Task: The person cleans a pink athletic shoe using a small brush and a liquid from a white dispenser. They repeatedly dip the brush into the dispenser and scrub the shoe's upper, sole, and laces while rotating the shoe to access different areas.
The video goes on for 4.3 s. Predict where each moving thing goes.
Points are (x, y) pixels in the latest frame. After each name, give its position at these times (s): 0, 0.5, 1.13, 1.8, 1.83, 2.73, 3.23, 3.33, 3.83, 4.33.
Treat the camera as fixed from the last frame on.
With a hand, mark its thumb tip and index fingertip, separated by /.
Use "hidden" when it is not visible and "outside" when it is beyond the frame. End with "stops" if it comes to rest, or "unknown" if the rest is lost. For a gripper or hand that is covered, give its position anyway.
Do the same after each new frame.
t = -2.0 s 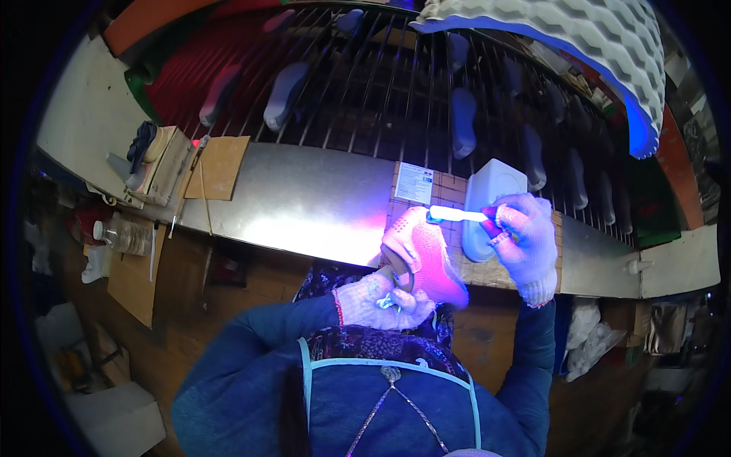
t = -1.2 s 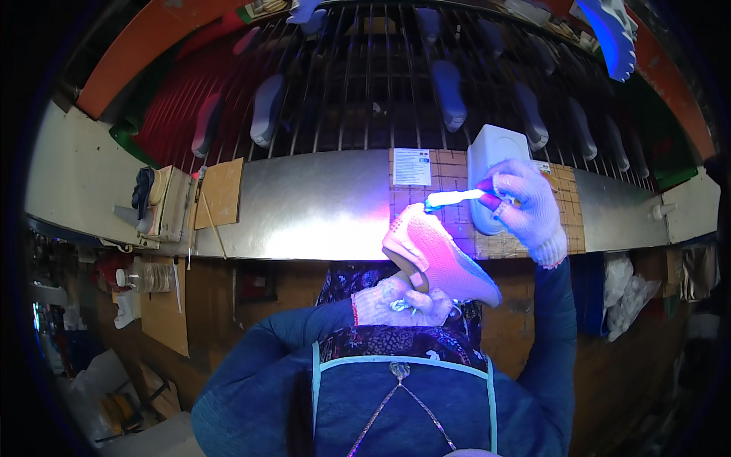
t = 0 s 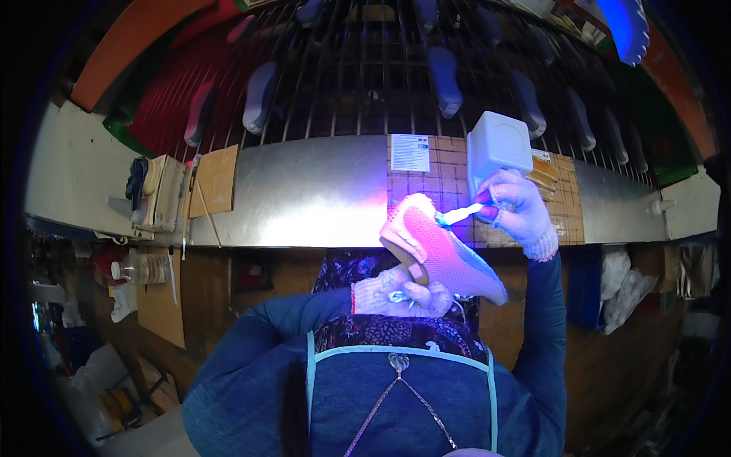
pink knit athletic shoe: (440, 249) (443, 245) (401, 161) hidden hidden (330, 81) (322, 96) stops
pink knit athletic shoe: (444, 81) (444, 81) (444, 81) hidden hidden (440, 74) (371, 194) (369, 228) (379, 266) (382, 266)
small white toothbrush with dark bristles: (466, 213) (486, 227) (428, 167) (444, 150) (444, 151) (425, 182) (411, 205) (405, 234) (385, 220) (399, 227)
left hand: (433, 259)/(446, 276) (428, 259)/(458, 270) (366, 151)/(408, 144) (342, 106)/(362, 97) (339, 102)/(359, 93) (335, 108)/(356, 106) (332, 173)/(368, 165) (319, 206)/(362, 194) (335, 241)/(373, 233) (348, 240)/(381, 239)
right hand: (478, 216)/(479, 205) (514, 223)/(517, 215) (457, 190)/(460, 179) (446, 156)/(433, 163) (448, 153)/(435, 160) (432, 89)/(447, 87) (406, 223)/(426, 206) (408, 248)/(420, 232) (397, 250)/(393, 241) (417, 257)/(409, 242)

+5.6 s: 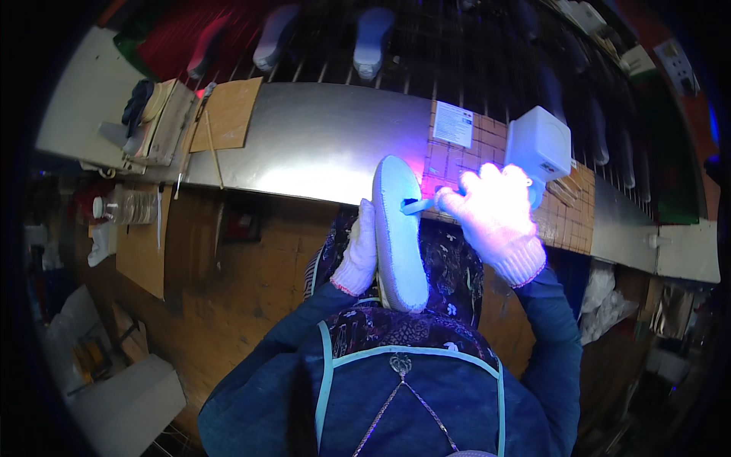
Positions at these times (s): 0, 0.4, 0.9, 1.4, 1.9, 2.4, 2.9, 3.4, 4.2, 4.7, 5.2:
pink knit athletic shoe: (400, 234) (392, 235) (389, 234) (387, 234) (387, 234) (388, 234) (386, 196) (457, 174) (479, 207) (484, 228) (491, 234)
small white toothbrush with dark bristles: (429, 203) (410, 249) (410, 202) (426, 186) (419, 228) (424, 291) (557, 200) (561, 216) stops
left hand: (356, 200)/(395, 201) (345, 200)/(397, 199) (335, 201)/(385, 201) (339, 202)/(387, 199) (341, 199)/(390, 197) (342, 197)/(392, 196) (343, 159)/(367, 154) (462, 170)/(434, 140) (451, 110)/(440, 105) stops
right hand: (463, 209)/(451, 201) (443, 243)/(434, 235) (430, 213)/(431, 211) (438, 203)/(439, 200) (434, 237)/(441, 239) (445, 292)/(448, 292) (560, 210)/(566, 205) (437, 246)/(456, 213) (470, 235)/(489, 207) (442, 266)/(499, 245) (486, 258)/(511, 233)

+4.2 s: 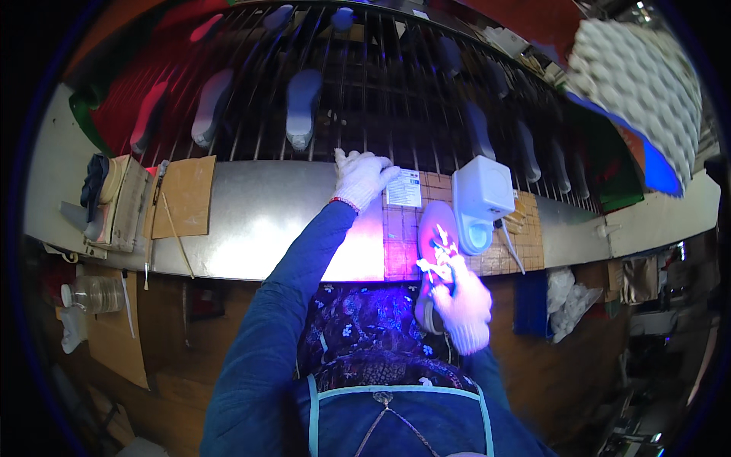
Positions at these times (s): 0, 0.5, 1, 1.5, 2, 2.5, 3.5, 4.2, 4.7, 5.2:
pink knit athletic shoe: (437, 258) (443, 274) (451, 278) (457, 272) (452, 282) (445, 274) (422, 269) (416, 290) (421, 289) (431, 287)
right hand: (434, 285)/(446, 256) (412, 316)/(460, 285) (452, 300)/(469, 272) (461, 295)/(471, 268) (454, 308)/(463, 279) (448, 297)/(459, 264) (430, 301)/(444, 266) (426, 329)/(441, 301) (424, 325)/(443, 294) (432, 313)/(450, 284)

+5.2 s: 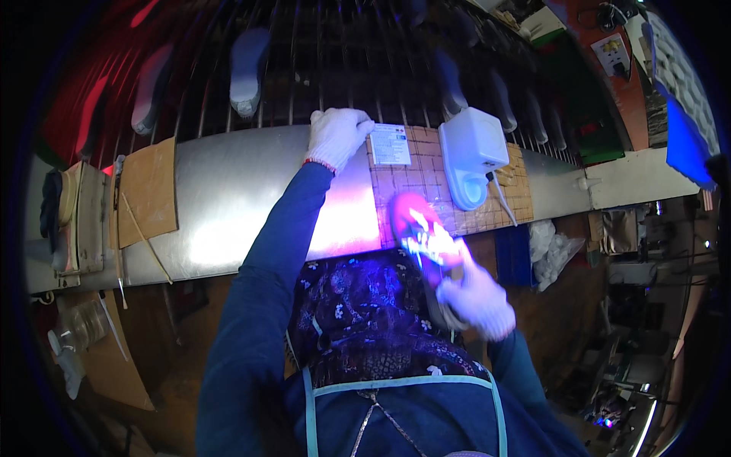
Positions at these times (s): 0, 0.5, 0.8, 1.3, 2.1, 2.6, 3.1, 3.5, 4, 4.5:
pink knit athletic shoe: (427, 249) (438, 197) (451, 239) (448, 256) (422, 193) (419, 248) (445, 262) (429, 213) (406, 191) (413, 152)
right hand: (433, 277)/(446, 244) (442, 226)/(461, 193) (459, 269)/(472, 230) (460, 289)/(471, 244) (425, 215)/(434, 188) (423, 288)/(442, 251) (459, 307)/(475, 262) (439, 245)/(444, 205) (414, 217)/(427, 181) (418, 167)/(426, 147)

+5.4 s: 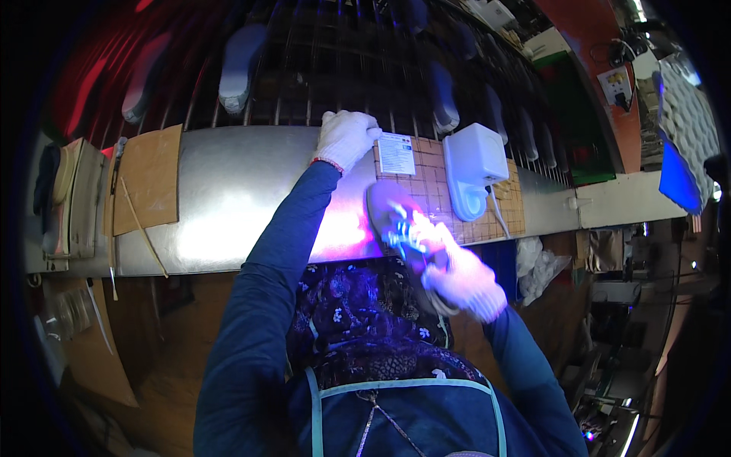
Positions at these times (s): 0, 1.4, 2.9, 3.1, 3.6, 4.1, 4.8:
pink knit athletic shoe: (409, 238) (367, 208) (510, 262) (486, 254) (355, 206) (364, 241) (335, 220)
small white toothbrush with dark bristles: (498, 211) (498, 211) (498, 211) (498, 211) (498, 211) (498, 211) (517, 192)
left hand: (378, 132)/(371, 133) (357, 109)/(347, 97) (347, 196)/(322, 156) (374, 299)/(366, 286) (317, 253)/(312, 253) (322, 234)/(324, 210) (298, 215)/(333, 185)
right hand: (423, 272)/(429, 238) (383, 244)/(392, 202) (528, 291)/(491, 266) (503, 280)/(473, 248) (364, 238)/(360, 207) (483, 225)/(495, 210) (501, 197)/(498, 200)

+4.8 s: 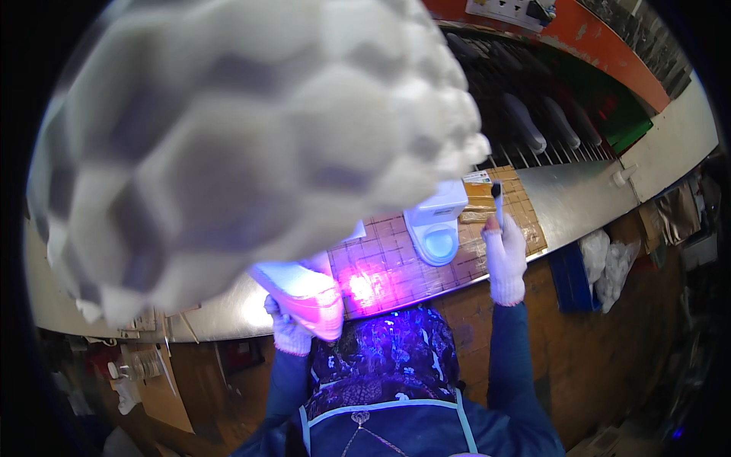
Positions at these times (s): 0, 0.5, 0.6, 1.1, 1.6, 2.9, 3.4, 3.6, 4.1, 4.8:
pink knit athletic shoe: (300, 295) (339, 287) (342, 287) (346, 289) (343, 288) (461, 301) (436, 248) (469, 319) (456, 325) (461, 293)
small white toothbrush with dark bristles: (499, 210) (429, 176) (431, 175) (482, 185) (450, 168) (517, 237) stops
white plastic liquid dispenser: (435, 217) (431, 205) (431, 204) (437, 202) (449, 198) (456, 198) stops
left hand: (264, 297)/(295, 266) (321, 305)/(336, 282) (326, 307)/(335, 284) (327, 299)/(332, 281) (322, 299)/(329, 280) (408, 311)/(398, 283) (404, 308)/(400, 294) stops
right hand: (482, 223)/(485, 226) (419, 206)/(448, 196) (422, 202)/(449, 190) (462, 201)/(485, 194) (441, 194)/(463, 181) (473, 352)/(493, 318) (453, 286)/(461, 271) (484, 354)/(497, 333) (461, 369)/(482, 340) (478, 334)/(489, 302)

